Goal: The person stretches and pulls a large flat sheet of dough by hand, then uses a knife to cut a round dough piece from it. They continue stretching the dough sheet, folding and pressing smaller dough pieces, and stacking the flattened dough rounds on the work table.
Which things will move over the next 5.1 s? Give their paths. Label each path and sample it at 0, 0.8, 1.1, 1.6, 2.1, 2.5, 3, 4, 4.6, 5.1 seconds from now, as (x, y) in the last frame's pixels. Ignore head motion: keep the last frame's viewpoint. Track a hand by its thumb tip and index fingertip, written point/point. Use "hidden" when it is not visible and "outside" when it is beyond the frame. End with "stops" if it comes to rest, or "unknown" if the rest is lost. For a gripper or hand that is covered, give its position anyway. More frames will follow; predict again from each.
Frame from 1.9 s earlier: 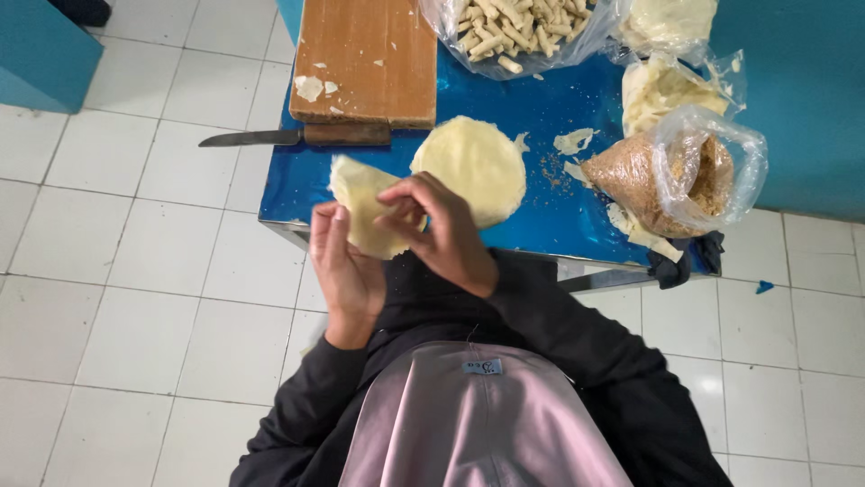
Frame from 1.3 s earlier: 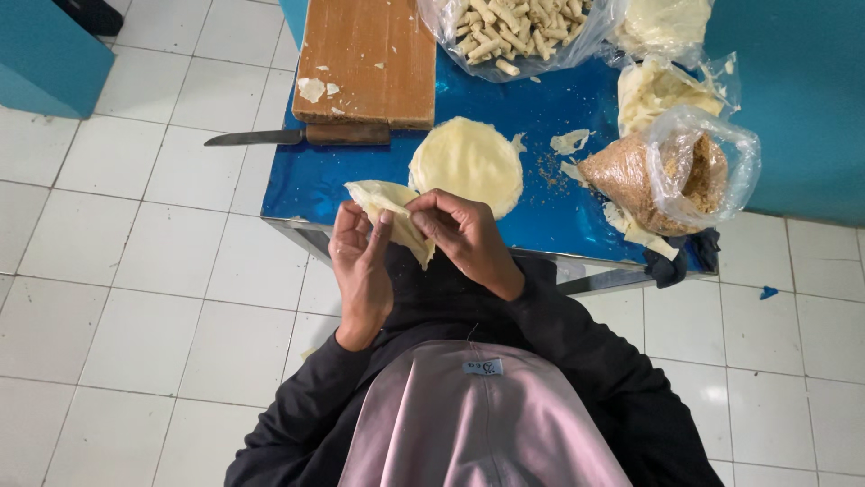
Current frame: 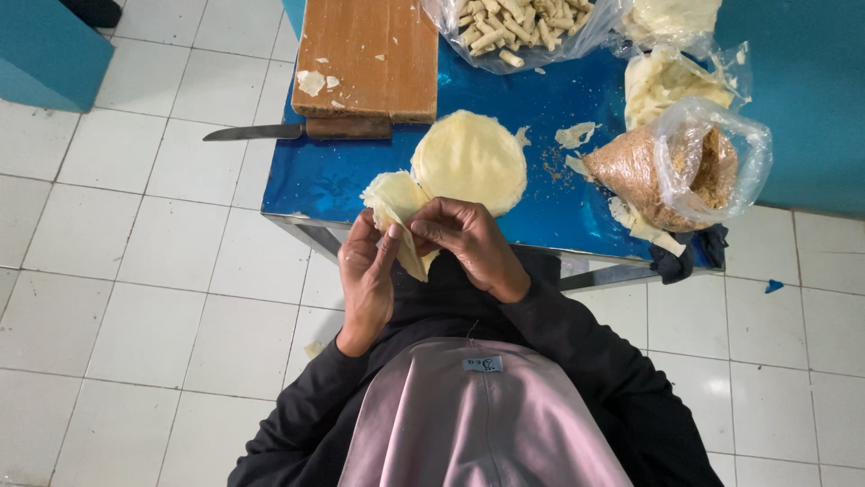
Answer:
thin bunch of dough sheets: (399, 216) (405, 236) (407, 211) (463, 132) (476, 114) (487, 66) (461, 85) (433, 79) (382, 75) (344, 88)
single thin dough sheet: hidden hidden hidden hidden hidden hidden (509, 107) (495, 118) (568, 111) (486, 141)
left hand: (396, 228)/(395, 215) (387, 226)/(387, 217) (395, 211)/(394, 196) (464, 129)/(460, 108) (468, 90)/(465, 85) (477, 62)/(480, 45) (429, 39)/(441, 46) (401, 25)/(419, 7) (319, 34)/(337, 18) (269, 53)/(322, 33)
right hand: (419, 225)/(413, 228) (420, 247)/(414, 247) (431, 231)/(420, 233) (492, 142)/(482, 127) (512, 101)/(496, 82) (503, 50)/(501, 41) (527, 61)/(516, 66) (544, 114)/(514, 96) (629, 98)/(604, 82) (485, 183)/(463, 162)

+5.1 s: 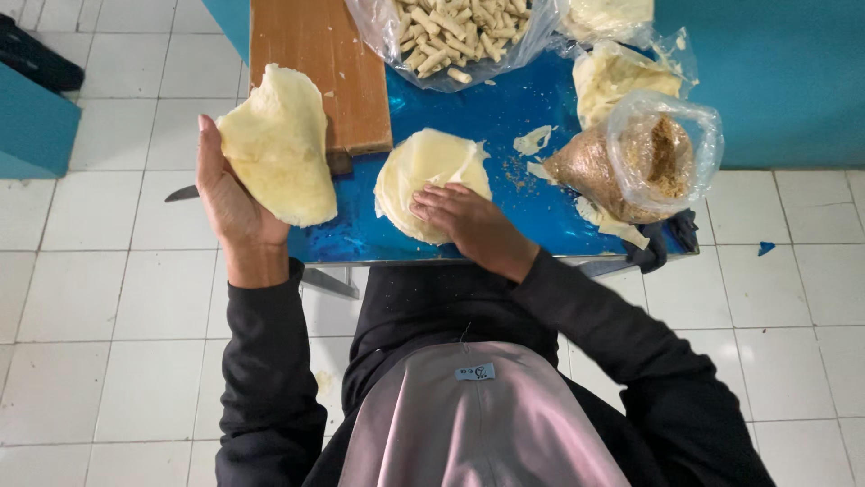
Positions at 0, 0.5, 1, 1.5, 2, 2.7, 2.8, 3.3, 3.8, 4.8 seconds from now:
thin bunch of dough sheets: (281, 146) (293, 155) (301, 167) (322, 169) (393, 148) (414, 137) (416, 137) (425, 147) (435, 145) (417, 145)
single thin dough sheet: (432, 176) (430, 178) (431, 197) (418, 190) hidden hidden hidden hidden hidden hidden
left hand: (199, 124)/(252, 97) (216, 136)/(263, 110) (228, 147)/(271, 119) (258, 153)/(298, 122) (357, 146)/(361, 143) (410, 159)/(399, 150) (412, 162)/(398, 153) (415, 153)/(404, 145) (419, 150)/(414, 143) (359, 125)/(374, 118)
right hand: (437, 216)/(413, 199) (431, 203)/(416, 192) (404, 167)/(407, 170) (413, 180)/(391, 164) (401, 145)/(398, 140) (417, 146)/(418, 146) (418, 148)/(419, 148) (430, 150)/(429, 150) (475, 123)/(445, 121) (483, 153)/(460, 133)

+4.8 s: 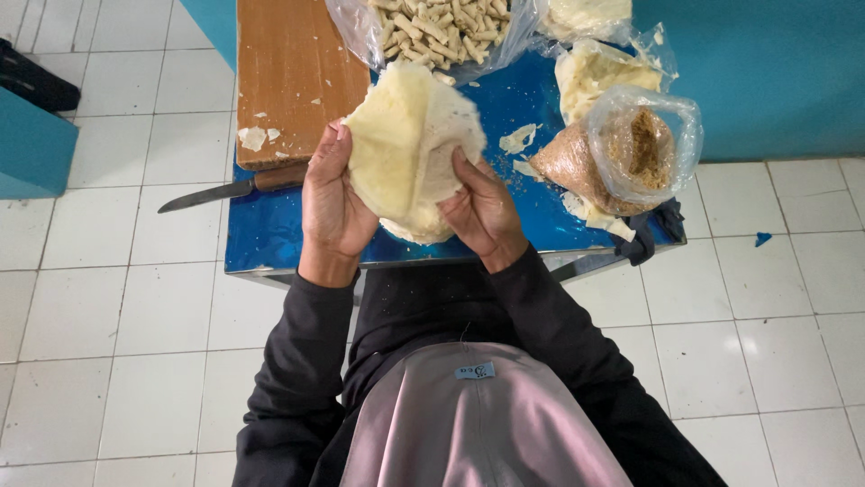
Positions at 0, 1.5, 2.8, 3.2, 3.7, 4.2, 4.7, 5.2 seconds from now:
thin bunch of dough sheets: (397, 143) (319, 131) (400, 143) (326, 142) (283, 133) (351, 122) (423, 143) (437, 159)
single thin dough sheet: (451, 142) (408, 183) hidden hidden hidden hidden hidden hidden
single thin dough sheet: hidden hidden (448, 137) (486, 137) (419, 179) (402, 185) hidden hidden
left hand: (337, 126)/(352, 118) (266, 130)/(279, 110) (346, 128)/(357, 124) (249, 137)/(268, 114) (212, 123)/(218, 117) (315, 102)/(320, 104) (410, 125)/(417, 119) (439, 155)/(421, 131)
right hand: (463, 148)/(440, 130) (452, 211)/(426, 180) (484, 121)/(454, 114) (548, 130)/(522, 116) (411, 225)/(390, 193) (419, 190)/(403, 150) (424, 132)/(440, 121) (444, 147)/(443, 139)

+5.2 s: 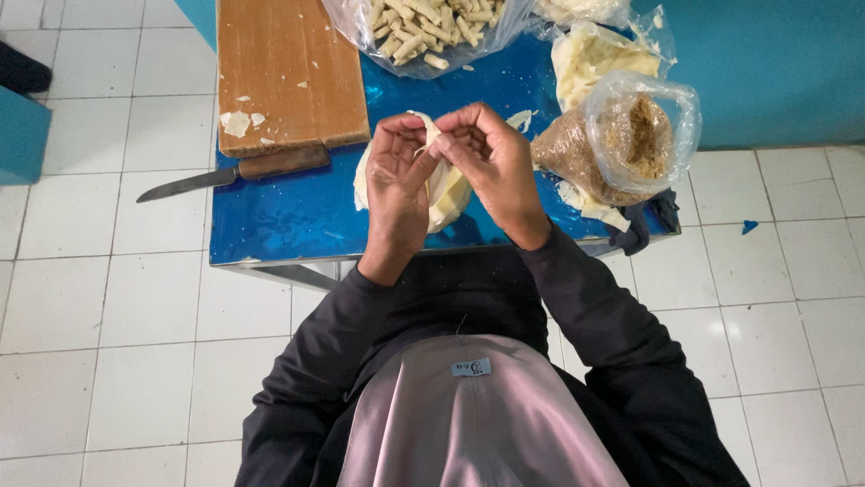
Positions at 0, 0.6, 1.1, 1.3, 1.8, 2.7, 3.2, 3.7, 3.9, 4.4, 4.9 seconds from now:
thin bunch of dough sheets: (435, 152) (429, 149) (422, 139) (427, 155) (426, 150) (421, 154) (432, 156) (430, 161) (426, 163) (269, 144) (236, 160)
single thin dough sheet: hidden hidden hidden hidden hidden hidden hidden hidden (441, 154) (526, 125) (411, 166)
left hand: (438, 148)/(419, 123) (430, 145)/(425, 140) (398, 124)/(400, 124) (396, 128)/(394, 128) (430, 116)/(407, 110) (371, 114)/(378, 119) (418, 108)/(405, 125) (427, 118)/(410, 116) (414, 117)/(403, 124) (221, 99)/(241, 84) (177, 124)/(187, 116)
right hand: (443, 140)/(441, 130) (445, 147)/(440, 123) (449, 123)/(431, 108) (433, 123)/(428, 100) (435, 114)/(425, 104) (460, 99)/(453, 106) (461, 102)/(451, 111) (448, 116)/(439, 126) (465, 124)/(446, 119) (565, 119)/(545, 103) (421, 205)/(396, 187)

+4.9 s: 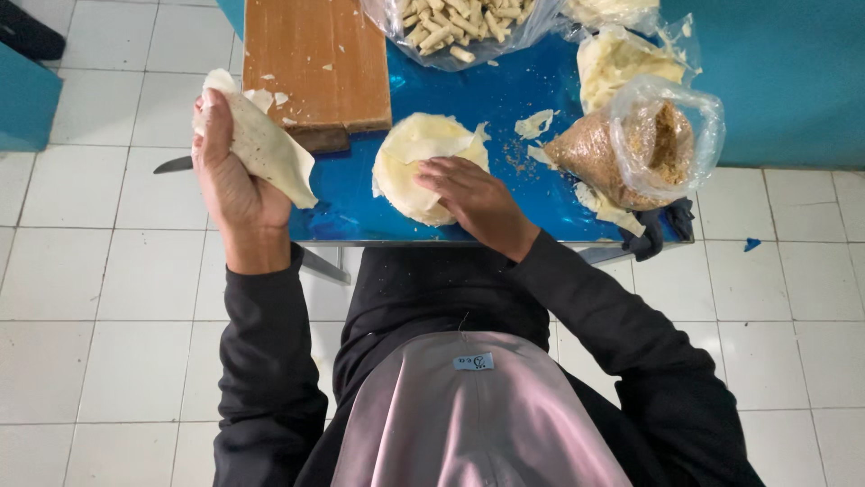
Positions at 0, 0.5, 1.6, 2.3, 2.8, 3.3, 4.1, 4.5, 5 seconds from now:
knife with wooden handle: (177, 164) (177, 164) (177, 164) (177, 164) (226, 152) (368, 118) (467, 205) (458, 183) (469, 201)
thin bunch of dough sheets: (262, 141) (282, 140) (439, 171) hidden hidden hidden hidden hidden hidden
left hand: (207, 99)/(217, 92) (230, 96)/(237, 88) (418, 156)/(425, 152) (446, 168)/(435, 127) (466, 199)/(461, 144) (380, 186)/(380, 162) (415, 194)/(436, 142) (417, 212)/(444, 154) (419, 207)/(446, 150)
right hand: (440, 200)/(417, 180) (456, 203)/(421, 183) (463, 148)/(465, 143) (465, 138)/(467, 108) (289, 159)/(270, 135) (438, 153)/(441, 116) (473, 230)/(480, 204) (482, 220)/(481, 199) (485, 222)/(486, 215)

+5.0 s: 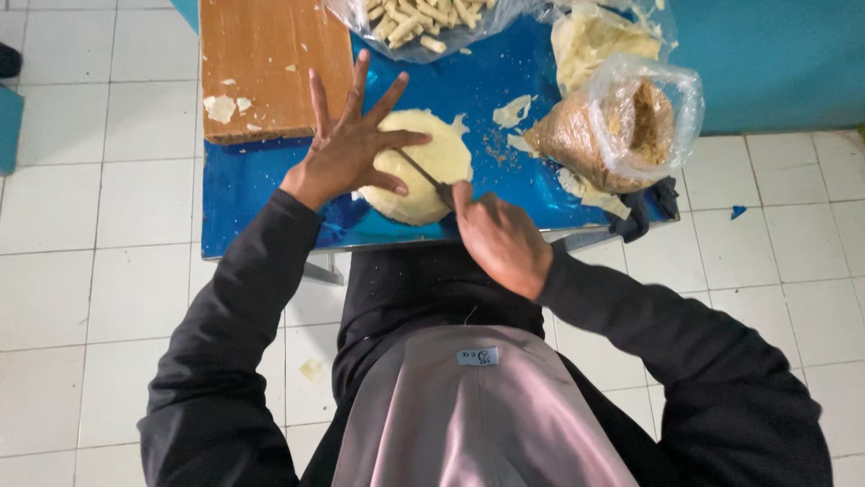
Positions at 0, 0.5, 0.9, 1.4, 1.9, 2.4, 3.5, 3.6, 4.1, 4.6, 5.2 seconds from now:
knife with wooden handle: (443, 191) (433, 180) (435, 181) (442, 190) (458, 209) (454, 202) (539, 275) (550, 260) (379, 94) (394, 92) (458, 54)
stack of round dough sheets: (415, 168) (415, 168) (415, 168) (415, 168) (415, 168) (415, 168) (415, 168) (415, 168) (411, 166) (412, 165) (373, 186)
left hand: (404, 196)/(427, 137) (399, 198)/(422, 138) (399, 203)/(424, 141) (396, 202)/(422, 141) (397, 205)/(422, 141) (412, 224)/(446, 159) (410, 220)/(446, 152) (407, 188)/(417, 112) (380, 158)/(352, 128) (388, 155)/(386, 143) (356, 162)/(356, 135)
right hand: (470, 207)/(470, 200) (452, 198)/(455, 196) (450, 195)/(457, 193) (458, 204)/(465, 204) (477, 229)/(483, 223) (463, 216)/(475, 212) (564, 305)/(571, 289) (577, 300)/(589, 277) (395, 142)/(380, 101) (413, 141)/(403, 107) (453, 106)/(452, 71)

